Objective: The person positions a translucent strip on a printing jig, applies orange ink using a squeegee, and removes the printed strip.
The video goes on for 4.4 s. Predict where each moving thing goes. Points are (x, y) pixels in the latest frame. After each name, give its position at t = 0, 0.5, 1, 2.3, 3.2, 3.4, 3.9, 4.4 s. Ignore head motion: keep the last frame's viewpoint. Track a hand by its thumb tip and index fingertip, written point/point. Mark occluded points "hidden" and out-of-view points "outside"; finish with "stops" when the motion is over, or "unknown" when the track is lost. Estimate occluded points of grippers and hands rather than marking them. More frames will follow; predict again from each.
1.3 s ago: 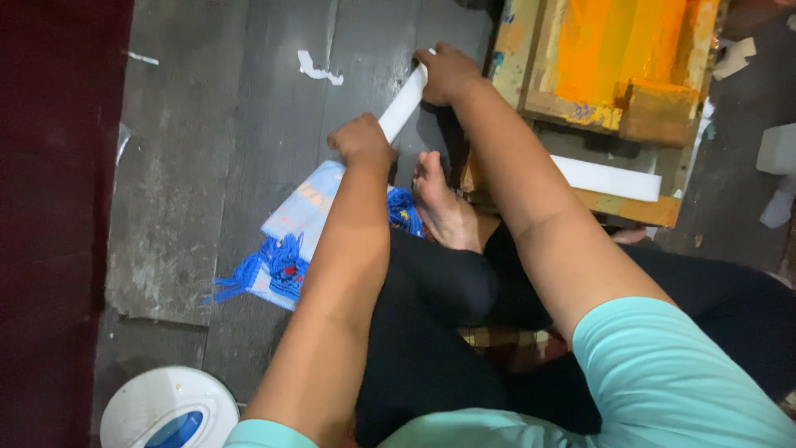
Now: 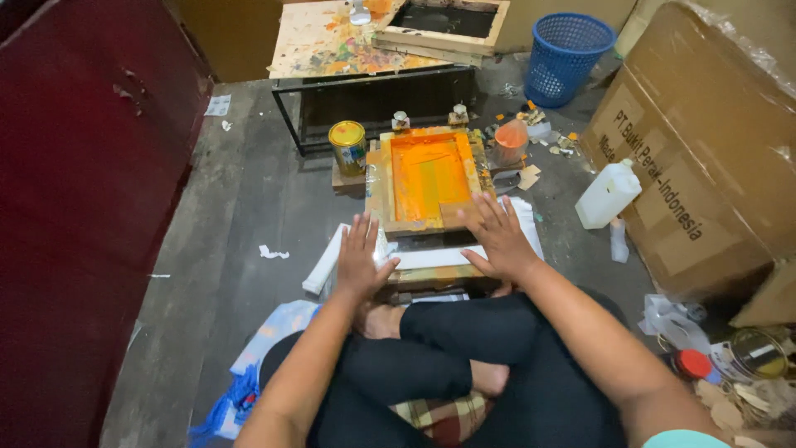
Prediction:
left hand: (401, 259)/(376, 219) (416, 285)/(406, 244) (412, 280)/(407, 248) (401, 271)/(398, 254) (399, 249)/(393, 232) (369, 229)/(389, 220) (396, 247)/(397, 229) (388, 242)/(396, 239)
right hand: (459, 251)/(455, 211) (445, 267)/(437, 221) (458, 265)/(447, 243) (465, 263)/(461, 248) (472, 234)/(470, 217) (471, 223)/(471, 214) (473, 216)/(472, 212) (450, 229)/(446, 219)

